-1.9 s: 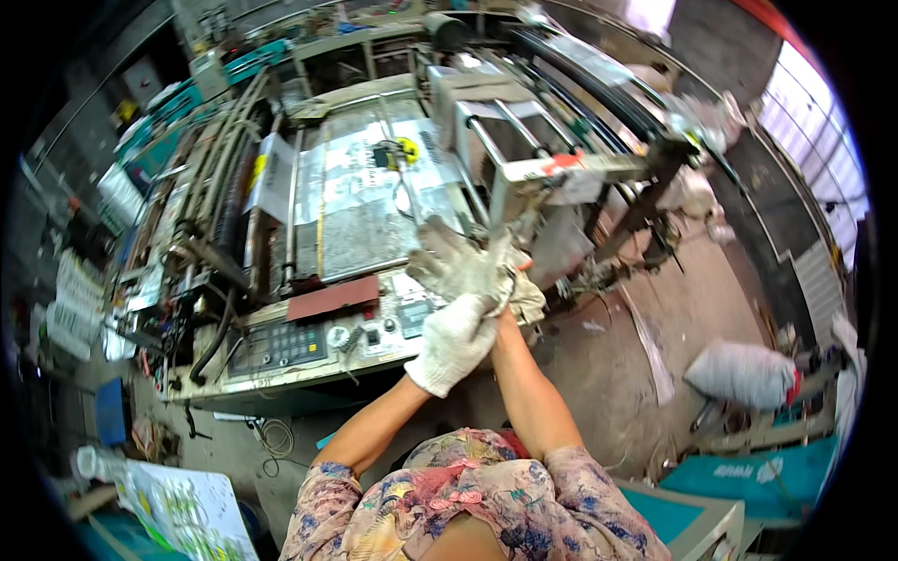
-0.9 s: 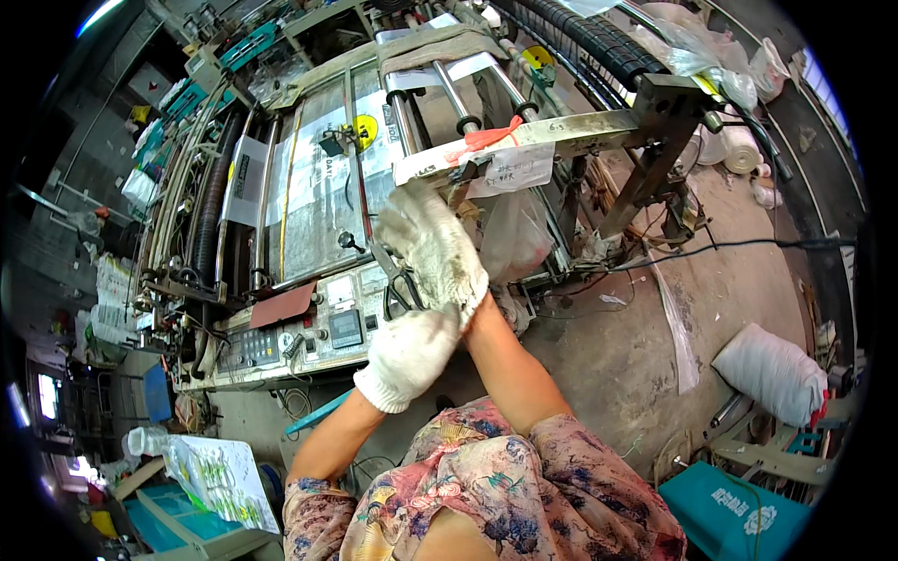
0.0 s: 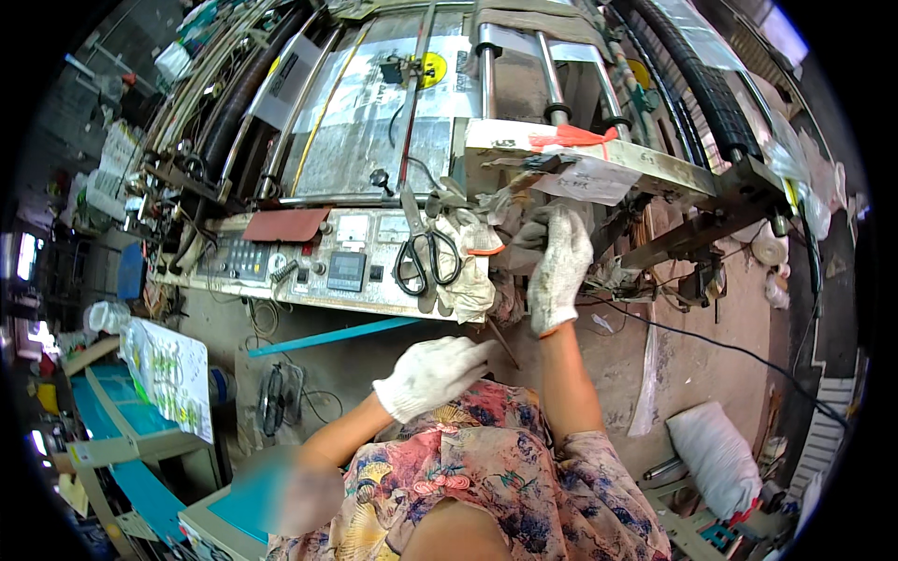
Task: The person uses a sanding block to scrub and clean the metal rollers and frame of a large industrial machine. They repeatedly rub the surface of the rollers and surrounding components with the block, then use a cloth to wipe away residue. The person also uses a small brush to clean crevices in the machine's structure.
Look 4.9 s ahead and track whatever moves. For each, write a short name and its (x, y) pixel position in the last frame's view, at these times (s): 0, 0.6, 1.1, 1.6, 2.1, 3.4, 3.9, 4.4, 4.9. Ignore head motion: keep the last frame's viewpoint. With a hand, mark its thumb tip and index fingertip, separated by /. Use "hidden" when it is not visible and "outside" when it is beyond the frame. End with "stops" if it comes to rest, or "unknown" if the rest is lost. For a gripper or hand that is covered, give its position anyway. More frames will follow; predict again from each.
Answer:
worn red-green sandpaper piece: hidden hidden (274, 202) (274, 202) (271, 173) (155, 324) (121, 292) (124, 255) (115, 243)
small metal scraper blade: hidden hidden (375, 271) (274, 180) (290, 139) hidden hidden hidden (119, 229)
small grey rag: (528, 238) (518, 234) (373, 342) (334, 263) (306, 199) hidden (116, 294) (118, 274) (114, 247)
left hand: (481, 369)/(491, 346) (371, 387)/(372, 371) (286, 393)/(290, 380) (236, 374)/(237, 364) (222, 361)/(227, 353) (154, 334)/(159, 327) (124, 302)/(122, 292) (120, 270)/(118, 260) (112, 236)/(119, 232)
right hand: (558, 211)/(543, 211) (527, 193)/(541, 181) (368, 298)/(375, 280) (275, 191)/(279, 177) (287, 163)/(293, 163) (154, 319)/(152, 313) (119, 290)/(117, 285) (124, 270)/(119, 260) (117, 232)/(120, 236)

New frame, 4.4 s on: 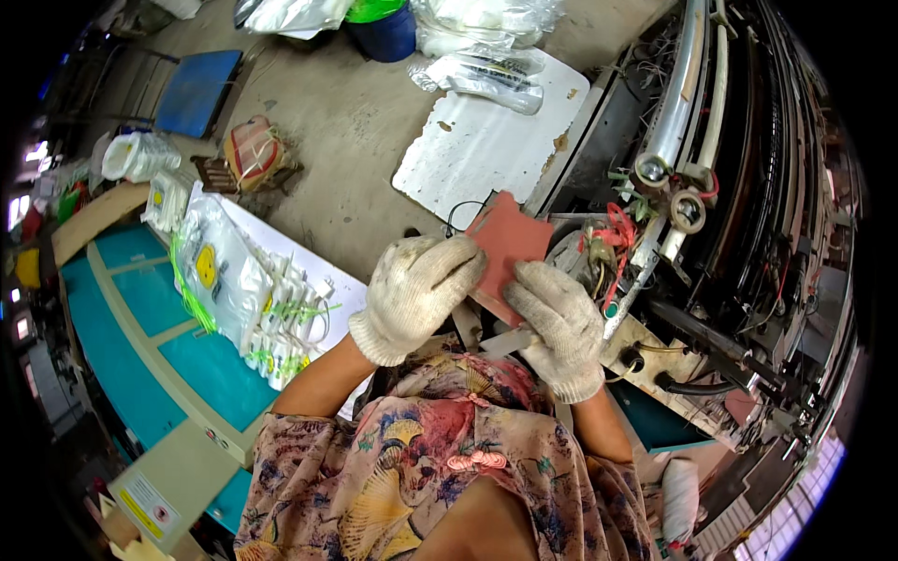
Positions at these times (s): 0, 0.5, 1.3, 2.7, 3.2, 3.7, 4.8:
worn red-green sandpaper piece: (505, 252) (369, 122) outside (745, 29) (746, 33) (748, 40) (744, 32)
small metal scraper blade: hidden (448, 106) outside (764, 65) (755, 49) (754, 53) (761, 59)
small grey rag: (508, 341) (400, 158) outside (736, 32) (740, 32) (729, 23) (732, 32)
left hand: (461, 288)/(476, 263) (355, 89)/(378, 86) outside (762, 35)/(758, 44) (764, 41)/(760, 50) stops
right hand: (516, 322)/(515, 287) (422, 102)/(424, 120) outside (764, 55)/(750, 57) (761, 49)/(745, 48) (758, 44)/(748, 59) (758, 49)/(752, 58)

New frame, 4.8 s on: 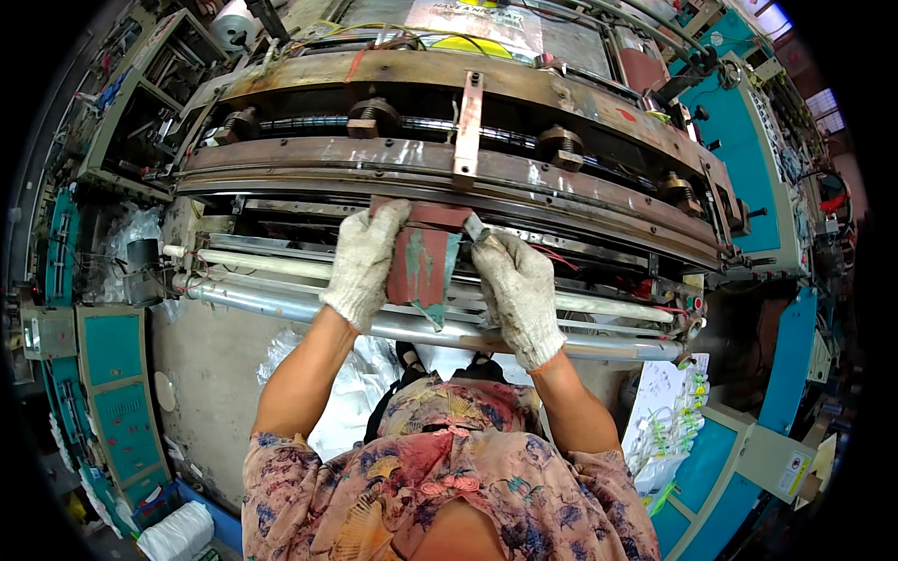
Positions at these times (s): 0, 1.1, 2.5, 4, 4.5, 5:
worn red-green sandpaper piece: (422, 252) (419, 254) (540, 273) (504, 269) (456, 256) (446, 257)
small grey rag: (490, 302) (477, 302) (579, 308) hidden hidden hidden
left hand: (400, 202)/(413, 211) (419, 203)/(426, 212) (541, 228)/(540, 235) (500, 219)/(504, 227) (449, 210)/(457, 218) (440, 207)/(451, 216)
right hand: (480, 247)/(474, 241) (461, 242)/(463, 265) (576, 263)/(568, 270) (534, 253)/(528, 260) (492, 246)/(493, 260) (484, 244)/(478, 258)

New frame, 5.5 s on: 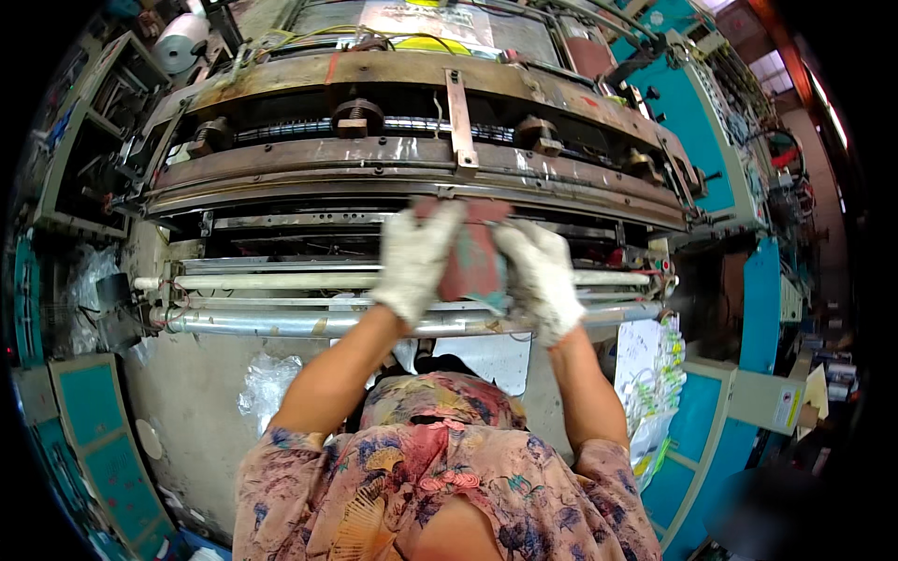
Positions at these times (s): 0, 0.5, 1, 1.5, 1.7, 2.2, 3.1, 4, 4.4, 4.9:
worn red-green sandpaper piece: (470, 250) (523, 256) (498, 253) (497, 252) (522, 252) (402, 251) (326, 250) (255, 249) (336, 253) (434, 255)
left hand: (460, 207)/(460, 216) (512, 214)/(506, 219) (495, 212)/(492, 217) (495, 209)/(492, 216) (514, 213)/(513, 219) (390, 210)/(399, 216) (313, 202)/(331, 210) (245, 206)/(259, 209) (324, 208)/(333, 214) (416, 205)/(422, 212)
right hand: (501, 232)/(494, 246) (548, 236)/(534, 237) (528, 237)/(520, 248) (534, 235)/(526, 252) (551, 234)/(545, 244) (430, 231)/(433, 254) (358, 228)/(357, 241) (282, 228)/(285, 253) (363, 231)/(363, 255) (464, 237)/(464, 257)

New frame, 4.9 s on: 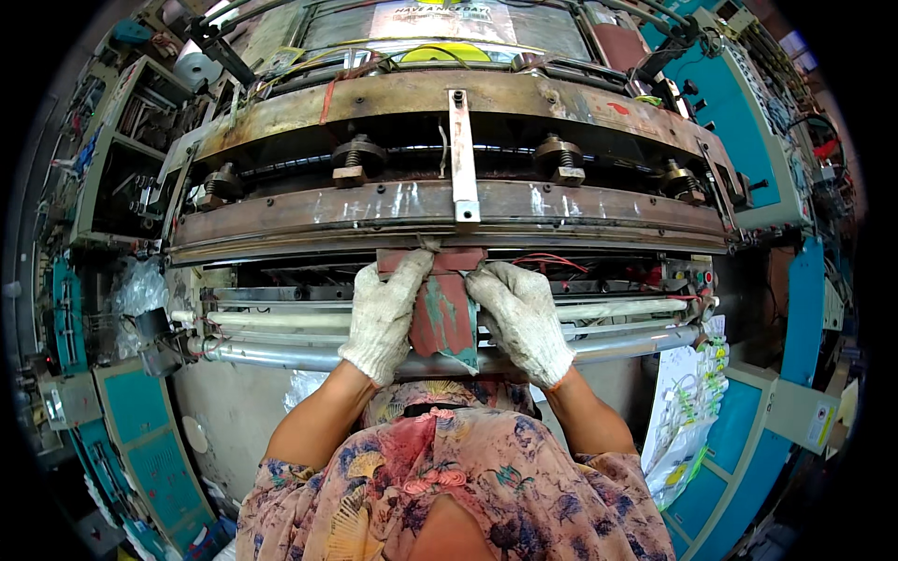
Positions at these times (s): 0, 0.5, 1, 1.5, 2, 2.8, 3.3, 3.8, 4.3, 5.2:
worn red-green sandpaper piece: (442, 302) (556, 300) (657, 294) (611, 296) (473, 299) (453, 303) (381, 303) (295, 311) (305, 308) (330, 308)
left hand: (419, 251)/(429, 254) (540, 256)/(539, 258) (658, 255)/(648, 260) (606, 253)/(604, 263) (456, 256)/(466, 259) (427, 255)/(446, 265) (355, 258)/(377, 268) (274, 284)/(299, 280) (286, 279)/(304, 276) (304, 270)/(324, 264)
right hand: (471, 284)/(475, 299) (587, 279)/(585, 300) (679, 275)/(670, 280) (637, 273)/(630, 281) (501, 274)/(499, 290) (478, 276)/(475, 289) (399, 281)/(400, 297) (315, 298)/(328, 314) (330, 290)/(341, 310) (362, 274)/(359, 278)

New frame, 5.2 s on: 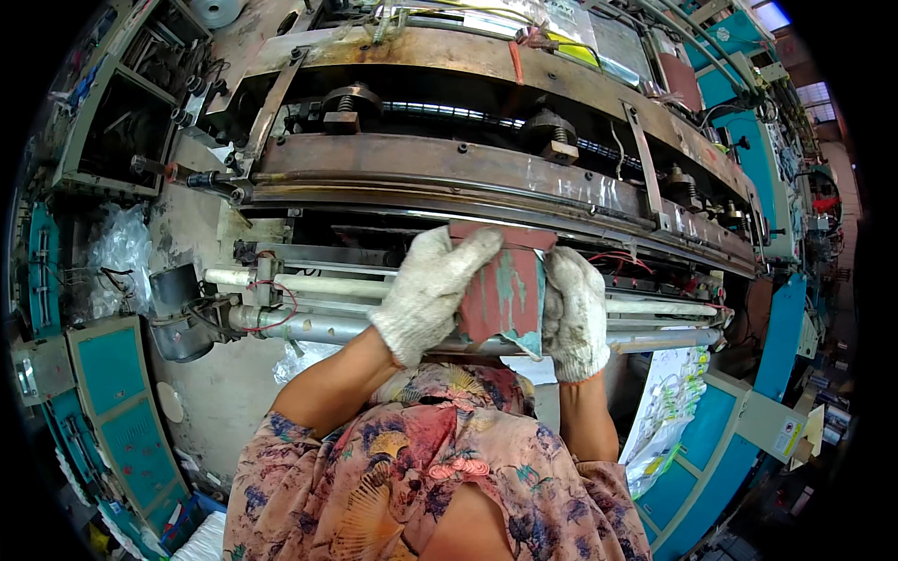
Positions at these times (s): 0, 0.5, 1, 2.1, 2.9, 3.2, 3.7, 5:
worn red-green sandpaper piece: (502, 283) (505, 284) (418, 275) (572, 292) (614, 296) (637, 298) (642, 298) (701, 304)
small grey rag: (551, 311) (512, 306) (472, 300) hidden hidden hidden hidden hidden
left hand: (489, 237)/(499, 234) (492, 235)/(500, 236) (415, 219)/(440, 223) (584, 250)/(583, 247) (627, 257)/(622, 256) (651, 262)/(644, 260) (656, 264)/(651, 263) (714, 281)/(703, 289)
right hand: (550, 253)/(532, 255) (549, 257)/(530, 257) (484, 246)/(466, 257) (614, 272)/(596, 269) (638, 281)/(631, 269) (664, 277)/(647, 272) (665, 275)/(643, 279) (715, 286)/(704, 286)

